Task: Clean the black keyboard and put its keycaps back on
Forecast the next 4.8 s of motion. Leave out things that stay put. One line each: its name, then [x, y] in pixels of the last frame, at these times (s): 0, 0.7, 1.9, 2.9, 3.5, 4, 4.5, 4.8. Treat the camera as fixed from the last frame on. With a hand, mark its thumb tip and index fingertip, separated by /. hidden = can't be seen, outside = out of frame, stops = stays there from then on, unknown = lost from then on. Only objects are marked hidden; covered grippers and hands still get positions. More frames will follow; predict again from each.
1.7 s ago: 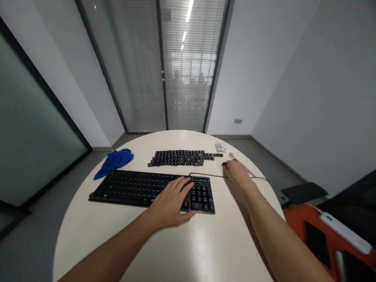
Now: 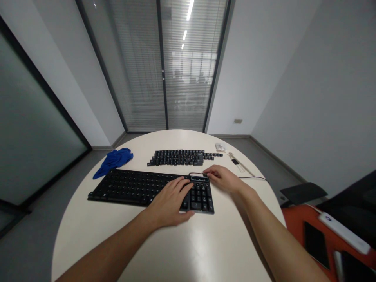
small black keycap: [205, 175] [206, 176] [209, 180] stops
right hand: [208, 173]/[203, 173] [209, 177]/[204, 175] [210, 184]/[210, 180] [209, 184]/[206, 182] [212, 185]/[207, 184] [211, 187]/[206, 185] [211, 186]/[210, 186] [212, 186]/[212, 187]

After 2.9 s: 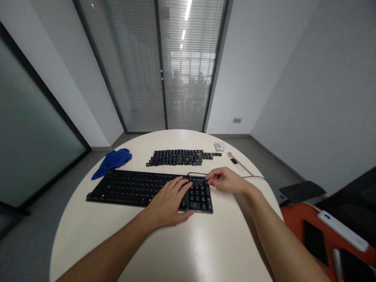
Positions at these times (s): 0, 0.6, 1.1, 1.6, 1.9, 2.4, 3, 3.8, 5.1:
left hand: [190, 211]/[193, 184] [190, 212]/[193, 185] [190, 212]/[193, 185] [191, 211]/[193, 185] [191, 211]/[194, 185] [199, 212]/[200, 185] [206, 205]/[205, 180] [205, 205]/[208, 183] [210, 215]/[208, 186]

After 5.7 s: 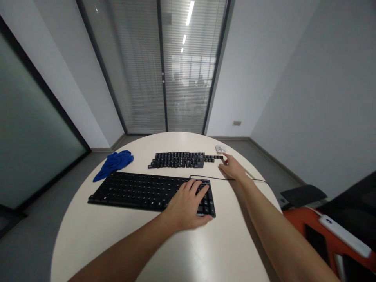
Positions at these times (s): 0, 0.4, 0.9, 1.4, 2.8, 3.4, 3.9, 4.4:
small black keycap: [222, 157] [220, 159] [223, 159] [212, 172] [207, 184] stops
left hand: [212, 218]/[209, 187] [211, 218]/[208, 186] [211, 216]/[210, 186] [199, 196]/[203, 183] [201, 197]/[206, 185] [211, 214]/[206, 186] [212, 221]/[207, 187] [212, 220]/[207, 188]
right hand: [220, 164]/[223, 153] [221, 162]/[223, 159] [222, 160]/[224, 160] [212, 175]/[211, 175] [208, 185]/[207, 188] [206, 183]/[205, 182] stops

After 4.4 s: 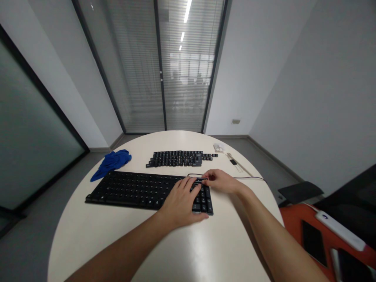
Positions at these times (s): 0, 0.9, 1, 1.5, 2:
small black keycap: [216, 155] [216, 155] [215, 155] [221, 160] [200, 172]
left hand: [208, 217]/[203, 186] [206, 216]/[199, 187] [206, 216]/[199, 188] [205, 214]/[199, 188] [194, 193]/[195, 183]

